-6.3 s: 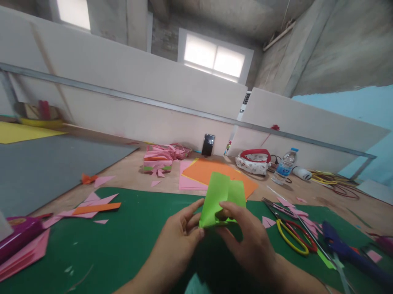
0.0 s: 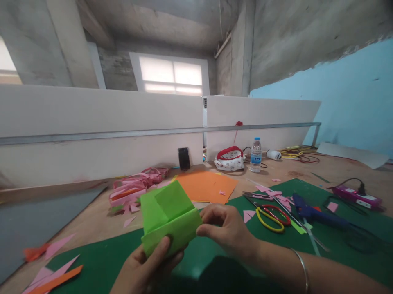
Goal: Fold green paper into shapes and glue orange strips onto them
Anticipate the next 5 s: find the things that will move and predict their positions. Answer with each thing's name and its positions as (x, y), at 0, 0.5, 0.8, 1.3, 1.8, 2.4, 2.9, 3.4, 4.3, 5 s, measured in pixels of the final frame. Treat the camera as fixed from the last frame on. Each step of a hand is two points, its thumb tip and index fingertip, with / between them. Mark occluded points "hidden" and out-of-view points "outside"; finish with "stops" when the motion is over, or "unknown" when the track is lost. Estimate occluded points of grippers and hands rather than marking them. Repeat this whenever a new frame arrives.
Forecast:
folded green paper: (170, 217) (170, 219) (185, 228) (186, 230) (180, 243) (186, 242) (183, 237) (180, 229) (174, 220) (184, 223)
right hand: (196, 231)/(204, 230) (196, 233)/(205, 229) (195, 233)/(194, 226) (199, 210)/(198, 228) (193, 241)/(194, 246) (197, 230)/(212, 239) (193, 227)/(199, 234) (194, 234)/(193, 231) (191, 228)/(191, 227) (196, 218)/(203, 231)

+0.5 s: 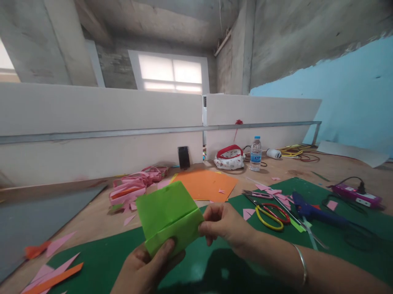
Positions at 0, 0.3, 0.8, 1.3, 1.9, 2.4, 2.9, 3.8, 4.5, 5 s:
folded green paper: (170, 218) (184, 227) (186, 228) (180, 241) (186, 241) (183, 235) (180, 228) (174, 219) (184, 221) (180, 215)
right hand: (195, 231)/(204, 228) (194, 232)/(193, 225) (199, 209)/(197, 227) (193, 240)/(193, 244) (197, 228)/(211, 237) (192, 226)/(199, 232) (194, 233)/(193, 229) (191, 227)/(190, 226) (195, 217)/(202, 230) (193, 241)/(188, 237)

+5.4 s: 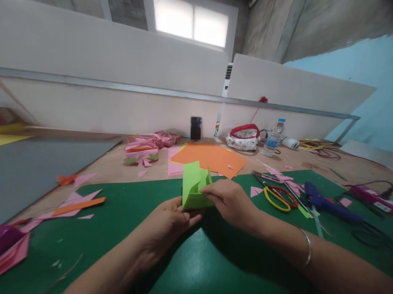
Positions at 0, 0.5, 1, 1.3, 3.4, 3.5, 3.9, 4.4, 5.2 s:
folded green paper: (195, 185) (199, 180) (202, 183) (198, 181) (196, 173) (197, 172) (193, 169) (199, 170) (208, 173)
left hand: (196, 224)/(205, 198) (205, 222)/(205, 193) (209, 220)/(206, 186) (207, 214)/(206, 193) unknown
right hand: (209, 194)/(200, 194) (207, 204)/(199, 205) (203, 211)/(195, 215) (202, 206)/(190, 204) (208, 191)/(205, 191) (208, 190)/(206, 190) (213, 188)/(210, 176) (207, 203)/(195, 196) (197, 201)/(193, 206)

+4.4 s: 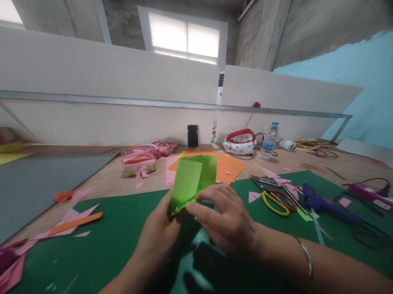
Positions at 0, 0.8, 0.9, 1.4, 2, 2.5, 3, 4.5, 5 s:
folded green paper: (192, 180) (203, 182) (203, 182) (206, 181) (208, 186) (211, 188) (210, 192) (206, 196) (201, 195)
right hand: (202, 213)/(189, 207) (193, 211)/(189, 216) (193, 210)/(189, 212) (197, 206)/(194, 206) (196, 212)/(191, 212) (193, 223)/(186, 217) (193, 224)/(178, 212) (192, 224)/(195, 231) (189, 219)/(189, 226)

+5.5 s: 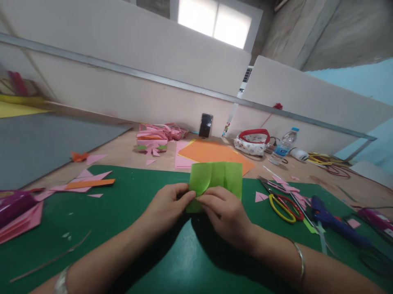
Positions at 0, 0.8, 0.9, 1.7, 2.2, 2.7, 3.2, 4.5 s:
folded green paper: (214, 180) (202, 174) (200, 180) (194, 173) (196, 173) (203, 181) (204, 194) (203, 190)
left hand: (199, 193)/(195, 204) (187, 176)/(186, 186) (192, 177)/(193, 185) (196, 182)/(196, 175) (205, 191)/(198, 176) (207, 193)/(205, 190) (207, 195)/(206, 201) (207, 195)/(205, 200)
right hand: (205, 202)/(195, 204) (221, 198)/(217, 187) (219, 197)/(214, 191) (217, 188)/(220, 185) (215, 191)/(213, 192) (212, 193)/(213, 188) (213, 202)/(210, 198) (209, 200)/(207, 196)

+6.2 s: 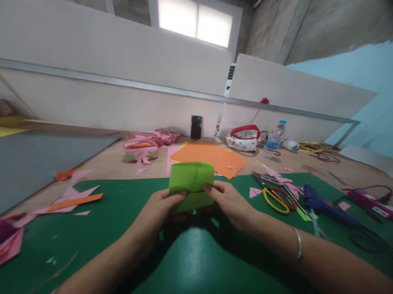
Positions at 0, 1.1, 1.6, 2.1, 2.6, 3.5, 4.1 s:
folded green paper: (191, 185) (188, 186) (191, 183) (199, 178) (206, 195) (207, 195) (205, 180)
left hand: (190, 192)/(193, 194) (189, 194)/(191, 197) (191, 190)/(193, 190) (192, 191)/(188, 183) (188, 199)/(175, 175) (176, 192)/(173, 196) (184, 194)/(188, 186)
right hand: (201, 184)/(198, 194) (200, 189)/(201, 195) (201, 188)/(206, 194) (202, 186)/(198, 186) (200, 196)/(197, 185) (202, 200)/(199, 188) (202, 189)/(200, 187)

